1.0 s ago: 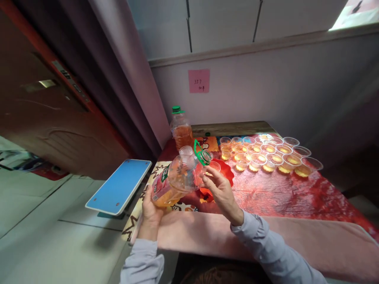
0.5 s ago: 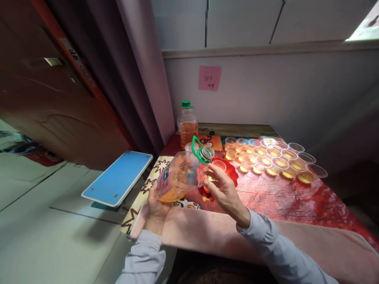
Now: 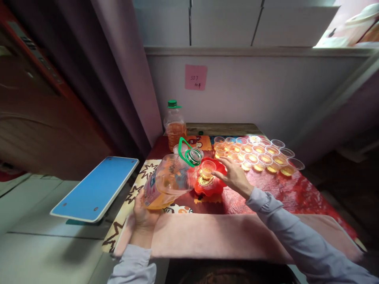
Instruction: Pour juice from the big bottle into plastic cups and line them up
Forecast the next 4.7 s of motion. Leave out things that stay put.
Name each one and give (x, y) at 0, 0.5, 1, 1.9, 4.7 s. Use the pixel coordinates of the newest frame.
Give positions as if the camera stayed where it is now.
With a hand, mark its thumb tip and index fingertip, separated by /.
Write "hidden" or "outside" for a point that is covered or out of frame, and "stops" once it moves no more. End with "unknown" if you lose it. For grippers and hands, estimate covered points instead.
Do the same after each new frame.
clear plastic cup with juice: (207, 171) (207, 171) (229, 163) (296, 178) (293, 175)
right hand: (211, 171)/(214, 159) (203, 173)/(209, 159) (221, 165)/(229, 148) (290, 174)/(310, 168) (208, 156)/(207, 158)

